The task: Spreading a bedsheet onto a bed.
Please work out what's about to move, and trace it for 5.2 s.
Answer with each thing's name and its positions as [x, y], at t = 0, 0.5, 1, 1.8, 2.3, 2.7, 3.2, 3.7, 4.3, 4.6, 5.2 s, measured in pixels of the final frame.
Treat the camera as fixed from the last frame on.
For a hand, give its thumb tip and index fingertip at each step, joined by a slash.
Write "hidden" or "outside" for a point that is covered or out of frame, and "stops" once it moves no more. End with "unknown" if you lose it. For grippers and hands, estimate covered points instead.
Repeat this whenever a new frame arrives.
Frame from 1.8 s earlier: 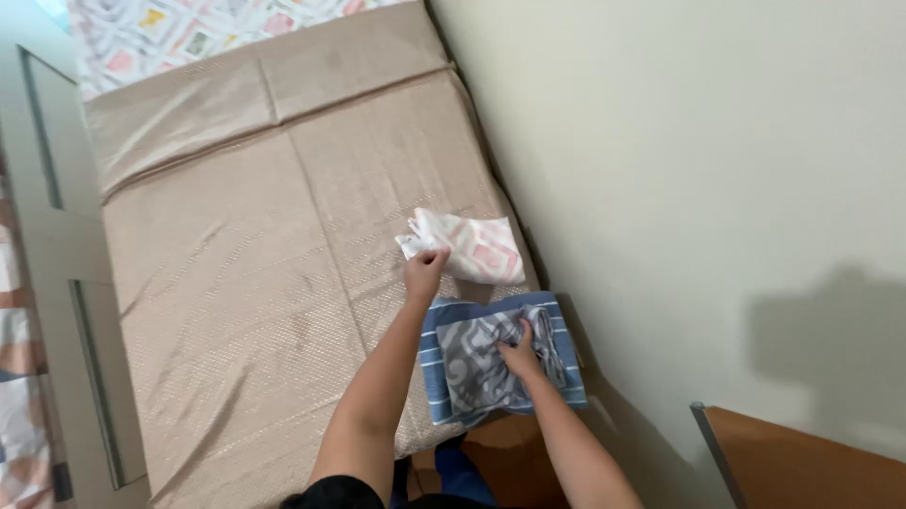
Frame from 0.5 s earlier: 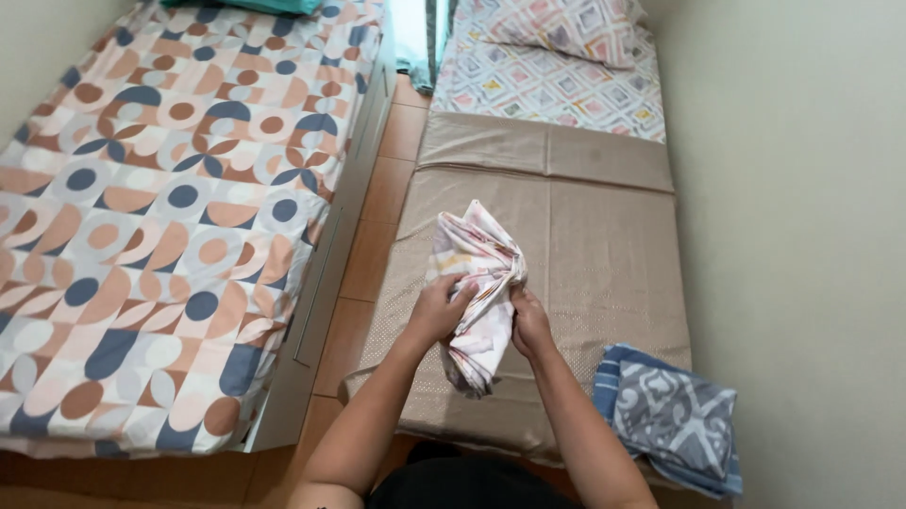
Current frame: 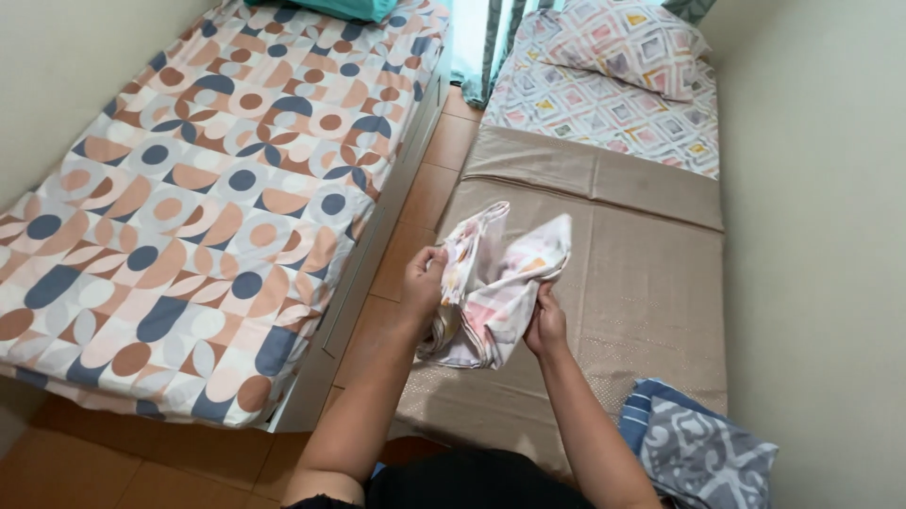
white bedsheet with pastel diamond print: [490, 290] [359, 251] [290, 223] [293, 196] [325, 149] [321, 91] [291, 123] [267, 145] [264, 175] [267, 192] [263, 203]
left hand: [443, 250]/[450, 260] [318, 184]/[329, 187] [289, 191]/[294, 194] [287, 154]/[287, 157] [288, 87]/[292, 91] [231, 49]/[236, 49] [232, 80]/[233, 84] [244, 105]/[246, 107] [163, 129]/[175, 133] [200, 164]/[202, 168] [268, 180]/[273, 175]
right hand: [549, 281]/[526, 270] [399, 246]/[406, 244] [303, 203]/[301, 205] [334, 155]/[318, 159] [385, 110]/[373, 113] [419, 83]/[411, 82] [332, 84]/[329, 91] [265, 131]/[268, 134] [342, 121]/[336, 128] [321, 134]/[314, 138] [283, 131]/[273, 136]

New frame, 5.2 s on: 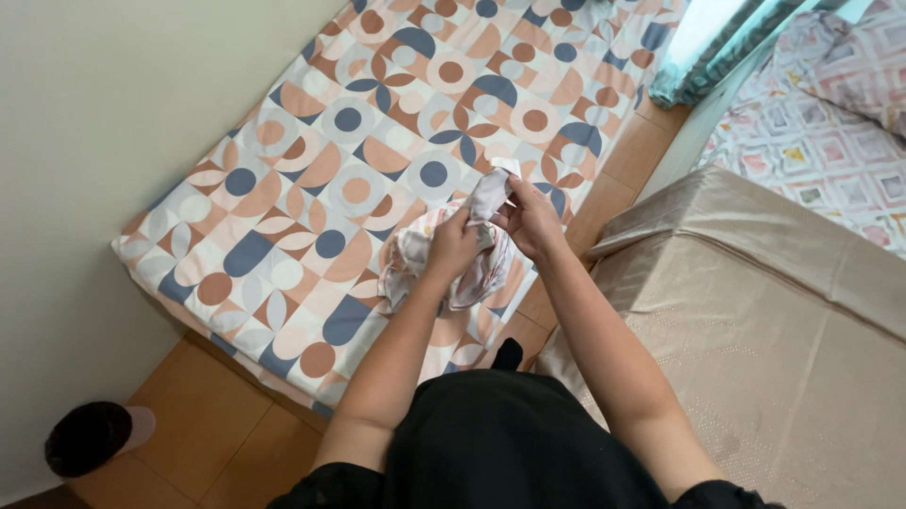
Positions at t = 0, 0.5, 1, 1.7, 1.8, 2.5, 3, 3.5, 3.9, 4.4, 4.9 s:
white bedsheet with pastel diamond print: [467, 257] [458, 247] [414, 213] [401, 224] [402, 222] [417, 189] [427, 200] [418, 181] [433, 176] [435, 171] [447, 183]
left hand: [474, 225]/[476, 214] [479, 197]/[484, 185] [292, 190]/[269, 176] [446, 193]/[427, 169] [440, 185]/[435, 185] [261, 142]/[268, 137] [389, 164]/[344, 158] [490, 149]/[486, 157] [512, 138]/[520, 140] [521, 158]/[518, 158] [484, 149]/[485, 151]
right hand: [514, 175]/[497, 177] [479, 261]/[492, 268] [565, 172]/[550, 163] [492, 137]/[485, 142] [496, 135]/[487, 144] [583, 175]/[575, 173] [544, 120]/[540, 118] [527, 127]/[524, 119] [518, 158]/[516, 160] [533, 154]/[523, 157] [566, 160]/[561, 162]

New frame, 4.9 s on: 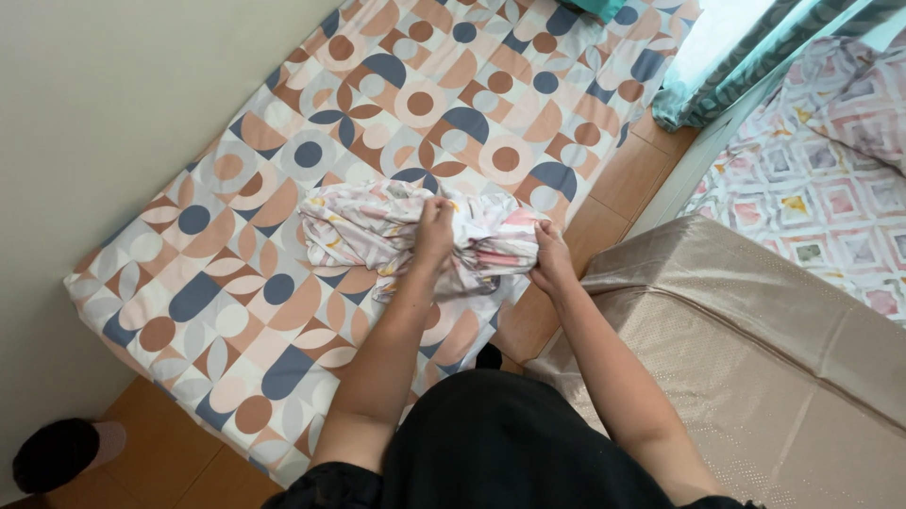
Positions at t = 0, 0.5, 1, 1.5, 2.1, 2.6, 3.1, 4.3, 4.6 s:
white bedsheet with pastel diamond print: [411, 238] [467, 218] [479, 193] [520, 107] [495, 27] [472, 57] [449, 82] [476, 16] [482, 6]
left hand: [451, 205]/[453, 206] [502, 151]/[499, 144] [593, 102]/[586, 101] outside outside [436, 9]/[403, 8] [412, 87]/[408, 95] outside outside
right hand: [536, 221]/[531, 222] [599, 172]/[567, 182] [582, 157]/[583, 141] [635, 89]/[637, 79] outside outside outside outside outside

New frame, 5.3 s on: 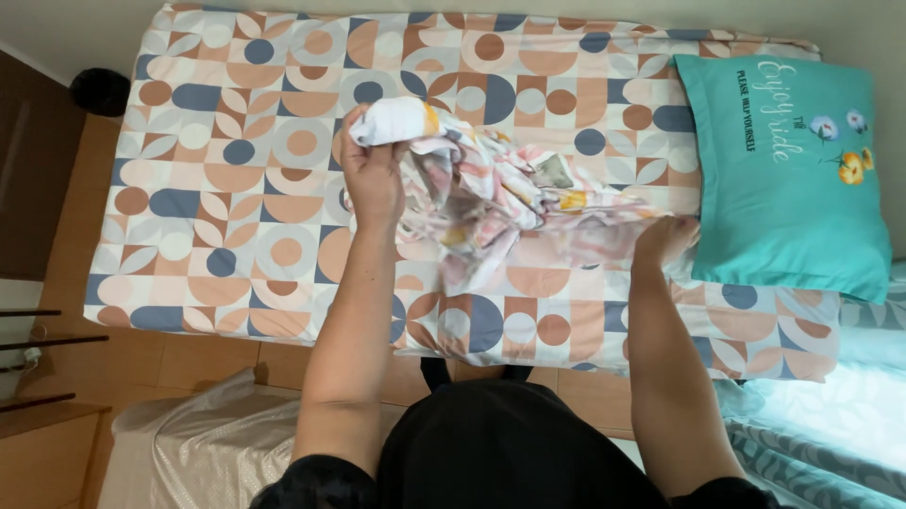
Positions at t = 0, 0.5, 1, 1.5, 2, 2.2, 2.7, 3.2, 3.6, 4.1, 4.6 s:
white bedsheet with pastel diamond print: [474, 191] [482, 190] [486, 176] [484, 237] [492, 231] [481, 236] [476, 243] [432, 228] [436, 223] [387, 202] [361, 205]
left hand: [384, 127]/[371, 110] [468, 115]/[454, 83] [332, 97]/[316, 77] [377, 230]/[387, 218] [461, 299]/[478, 293] [414, 243]/[420, 246] [441, 224]/[451, 230] [337, 146]/[346, 137] [309, 166]/[311, 158] [275, 123]/[279, 114] [272, 172]/[283, 167]
right hand: [674, 216]/[681, 217] [482, 241]/[522, 208] [739, 110]/[730, 109] [563, 285]/[556, 277] [463, 268]/[459, 273] [452, 254]/[448, 255] [408, 273]/[405, 265] [412, 271]/[432, 247] [399, 257]/[410, 248] [377, 277]/[385, 266] [312, 285]/[318, 282]

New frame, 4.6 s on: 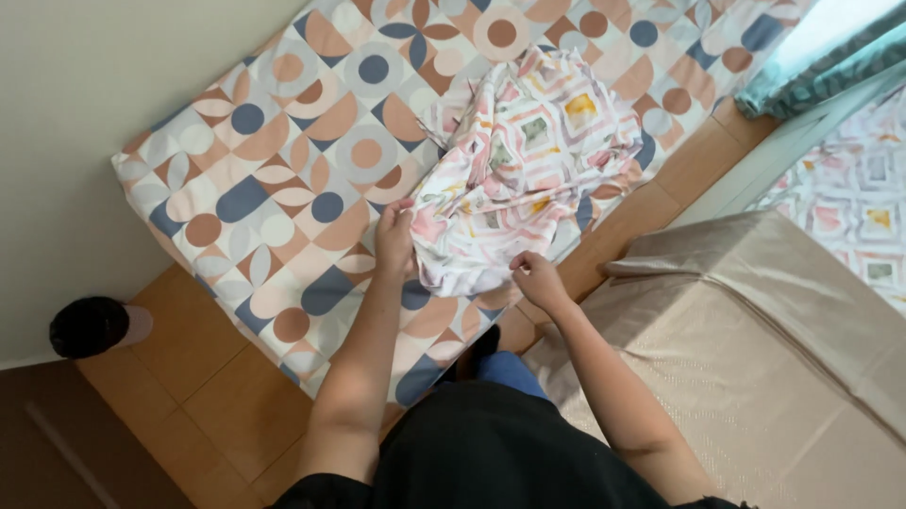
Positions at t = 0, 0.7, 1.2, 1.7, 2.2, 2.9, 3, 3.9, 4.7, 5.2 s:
white bedsheet with pastel diamond print: [512, 170] [505, 186] [500, 265] [435, 322] [411, 350] [395, 391] [391, 393] [434, 398] [458, 384] [441, 355]
left hand: [411, 212]/[413, 202] [444, 271]/[450, 245] [447, 320]/[452, 297] [352, 330]/[359, 315] [334, 396]/[347, 385] [309, 398]/[318, 387] [296, 436]/[308, 415] [336, 365]/[335, 374] [307, 366]/[311, 365] [286, 328]/[291, 331]
right hand: [519, 270]/[518, 264] [454, 293]/[455, 287] [442, 355]/[441, 356] [420, 404]/[420, 402] [335, 421]/[341, 407] [325, 489]/[337, 467] [338, 464]/[345, 441] [308, 440]/[313, 432] [382, 359]/[374, 375] [427, 288]/[420, 298]

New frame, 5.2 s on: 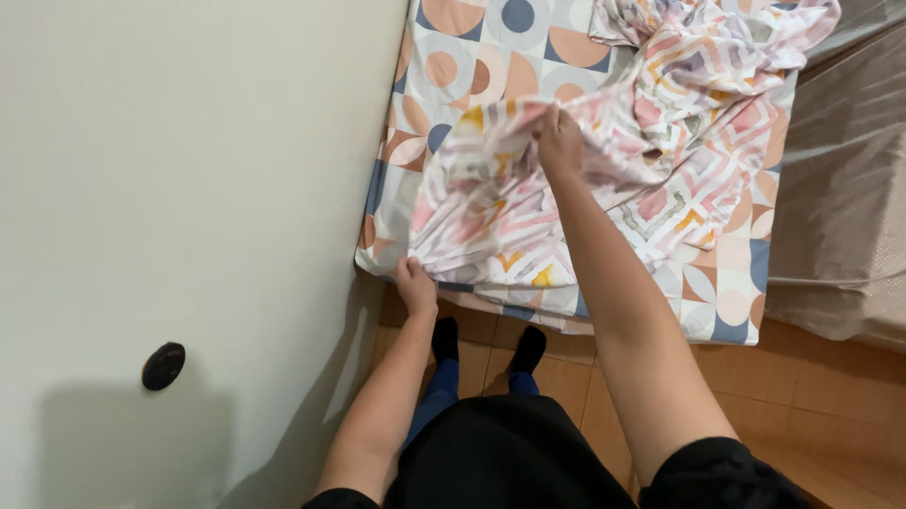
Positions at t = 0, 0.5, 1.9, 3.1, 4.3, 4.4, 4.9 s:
white bedsheet with pastel diamond print: [609, 163] [614, 156] [574, 237] [622, 356] [566, 344] [571, 349] [537, 342]
left hand: [415, 256]/[418, 257] [421, 271]/[418, 273] [601, 350]/[604, 327] [595, 437]/[607, 412] [579, 443]/[584, 432] [589, 460]/[598, 448] [490, 487]/[502, 472]
right hand: [554, 101]/[543, 124] [488, 161]/[483, 147] [602, 336]/[600, 323] [616, 429]/[623, 414] [586, 433]/[595, 423] [598, 432]/[602, 422] [641, 379]/[639, 367]

